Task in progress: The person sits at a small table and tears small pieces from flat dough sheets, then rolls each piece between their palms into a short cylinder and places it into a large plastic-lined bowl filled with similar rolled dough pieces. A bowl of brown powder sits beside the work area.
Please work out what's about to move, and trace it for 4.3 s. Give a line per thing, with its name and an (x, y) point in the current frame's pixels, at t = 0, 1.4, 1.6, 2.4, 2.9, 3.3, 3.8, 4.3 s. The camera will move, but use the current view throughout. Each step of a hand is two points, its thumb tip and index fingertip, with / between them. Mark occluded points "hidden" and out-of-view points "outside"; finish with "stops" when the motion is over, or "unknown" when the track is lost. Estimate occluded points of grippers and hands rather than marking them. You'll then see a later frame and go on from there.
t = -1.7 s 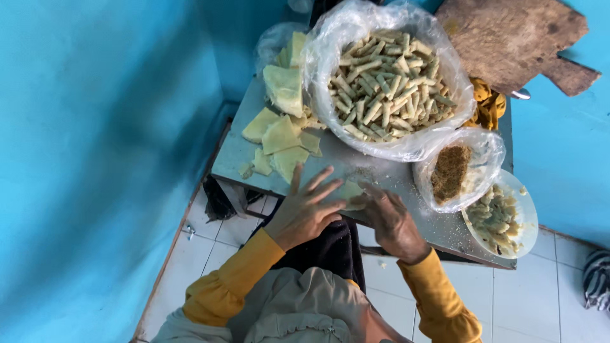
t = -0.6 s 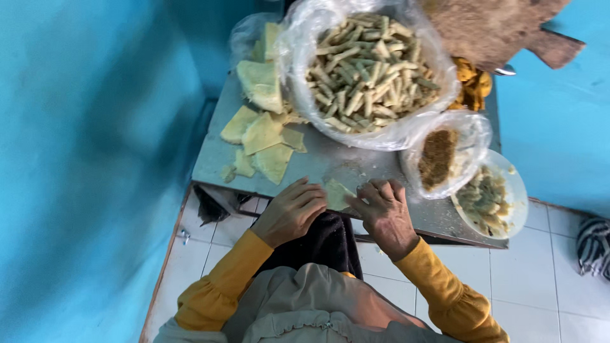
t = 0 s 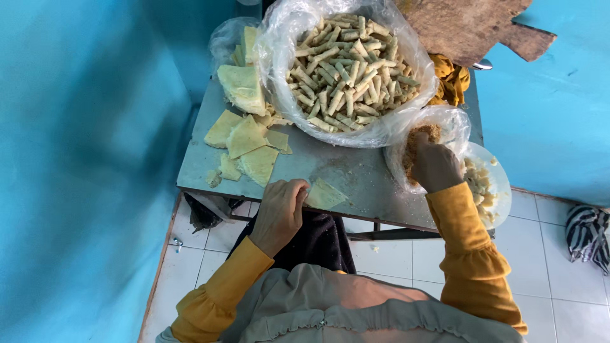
small dough wrapper: (325, 194) (331, 194) (331, 193) (328, 184) (329, 189) (325, 181) (324, 186) (325, 177)
left hand: (306, 193)/(305, 187) (312, 207)/(315, 196) (318, 209)/(322, 199) (319, 200)/(325, 189) (323, 186)/(319, 185) (313, 196)/(316, 186) (315, 206)/(315, 191) (302, 183)/(291, 160)
right hand: (418, 159)/(422, 142) (350, 193)/(349, 180) (352, 193)/(347, 178) (332, 191)/(327, 164) (335, 185)/(331, 161) (334, 189)/(331, 173) (337, 190)/(331, 172) (333, 186)/(328, 154)

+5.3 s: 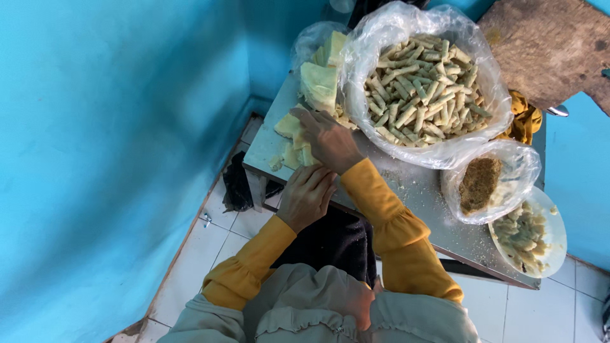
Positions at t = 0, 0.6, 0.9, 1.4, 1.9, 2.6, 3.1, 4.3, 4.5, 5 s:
small dough wrapper: hidden hidden hidden hidden (397, 205) (375, 203) stops
thin stack of dough sheets: (301, 134) (361, 191) (366, 191) (367, 204) (343, 187) (316, 157) stops
left hand: (335, 185)/(333, 173) (354, 193)/(360, 186) (360, 204)/(364, 197) (361, 210)/(363, 205) (336, 173)/(339, 174) (354, 217)/(358, 208) (356, 217)/(358, 208) (356, 207)/(354, 202) (355, 204)/(354, 195) (354, 210)/(348, 200)
right hand: (306, 131)/(296, 111) (374, 202)/(375, 182) (368, 211)/(384, 189) (372, 211)/(388, 191) (417, 203)/(426, 189) (396, 206)/(373, 187) (393, 199)/(375, 180) (481, 181)/(471, 174) (461, 173)/(467, 167) (477, 169)/(480, 162)

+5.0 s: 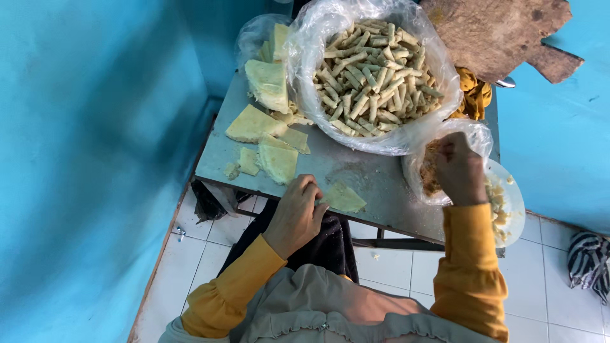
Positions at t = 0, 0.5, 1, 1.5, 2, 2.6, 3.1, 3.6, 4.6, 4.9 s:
small dough wrapper: (343, 197) (336, 194) (345, 196) (343, 195) (340, 184) (340, 186) (341, 192) (339, 190) hidden hidden
left hand: (326, 206)/(318, 197) (322, 204)/(317, 198) (330, 202)/(331, 198) (333, 211)/(337, 202) (329, 201)/(336, 189) (335, 208)/(337, 196) (336, 187)/(333, 184) (326, 192)/(329, 185) (323, 206)/(320, 188) (320, 218)/(321, 203)
right hand: (441, 149)/(442, 142) (348, 205)/(340, 197) (364, 196)/(362, 182) (356, 207)/(353, 188) (345, 193)/(344, 172) (350, 198)/(352, 181) (343, 189)/(360, 169) (347, 189)/(348, 170) (343, 174)/(338, 149) (312, 163)/(309, 134)

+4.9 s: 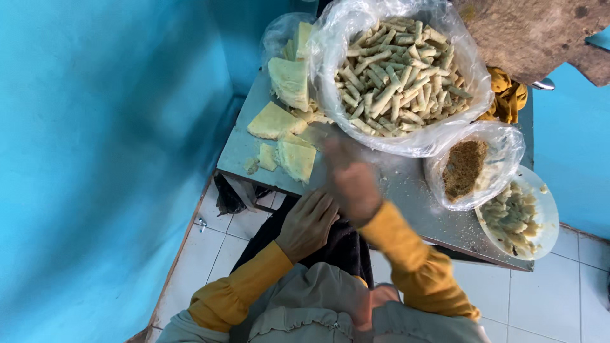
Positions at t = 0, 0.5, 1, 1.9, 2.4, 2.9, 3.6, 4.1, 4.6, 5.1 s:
small dough wrapper: hidden hidden hidden (353, 196) (350, 198) (352, 204) (360, 185) (360, 185) (360, 185) (356, 195)
thin stack of dough sheets: (296, 157) (331, 158) (331, 169) (300, 156) stops
left hand: (335, 217)/(337, 202) (318, 171)/(323, 166) (327, 176)/(324, 171) (347, 195)/(345, 188) (350, 194)/(345, 190) (348, 199)/(347, 194) (345, 213)/(345, 200) (342, 213)/(344, 198) (344, 215)/(348, 199) (342, 207)/(338, 200)
right hand: (330, 161)/(328, 132) (335, 188)/(339, 164) (342, 181)/(347, 159) (359, 196)/(371, 173) (355, 202)/(367, 178) (362, 202)/(369, 180) (440, 228)/(419, 204) (476, 250)/(488, 225) (470, 234)/(477, 214) (363, 208)/(352, 175)

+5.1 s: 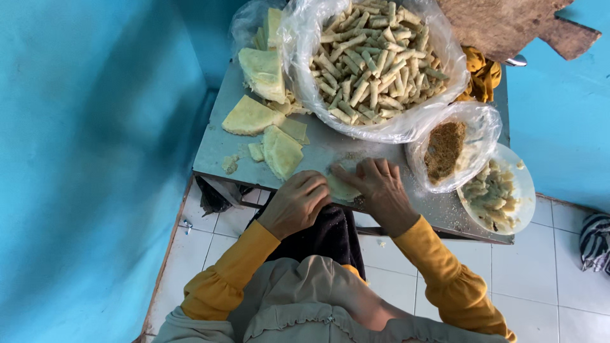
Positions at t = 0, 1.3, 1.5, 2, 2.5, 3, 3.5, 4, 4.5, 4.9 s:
small dough wrapper: (342, 186) (343, 184) (343, 184) (335, 191) (344, 183) (343, 179) (343, 172) (341, 177) (344, 167) (342, 174)
left hand: (329, 199)/(325, 192) (324, 186)/(322, 178) (325, 184)/(323, 176) (329, 190)/(325, 175) (327, 189)/(332, 179) (337, 196)/(345, 186) (336, 184)/(341, 174) (338, 176)/(333, 172) (328, 180)/(331, 173) (334, 195)/(335, 182)
right hand: (350, 198)/(337, 166) (436, 155)/(435, 133) (442, 145)/(447, 125) (339, 185)/(343, 178) (368, 185)/(367, 160) (356, 188)/(370, 161) (346, 177)/(344, 146) (347, 180)/(350, 142) (351, 171)/(353, 146) (352, 186)/(350, 163)

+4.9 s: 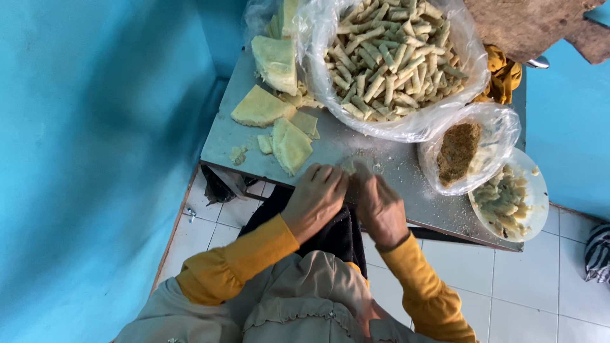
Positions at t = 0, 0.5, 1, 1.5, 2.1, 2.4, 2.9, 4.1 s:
small dough wrapper: hidden hidden hidden (345, 148) (348, 184) stops
left hand: (340, 191)/(341, 178) (311, 153)/(307, 122) (273, 138)/(280, 122) (304, 152)/(293, 124) (333, 205)/(331, 192) (332, 203)/(332, 190) (333, 201)/(335, 189) (332, 184)/(326, 177)
right hand: (358, 184)/(359, 160) (359, 175)/(364, 142) (325, 160)/(320, 123) (364, 141)/(365, 122) (466, 208)/(489, 190) (464, 227)/(476, 204) (394, 194)/(373, 172) (459, 136)/(465, 122)

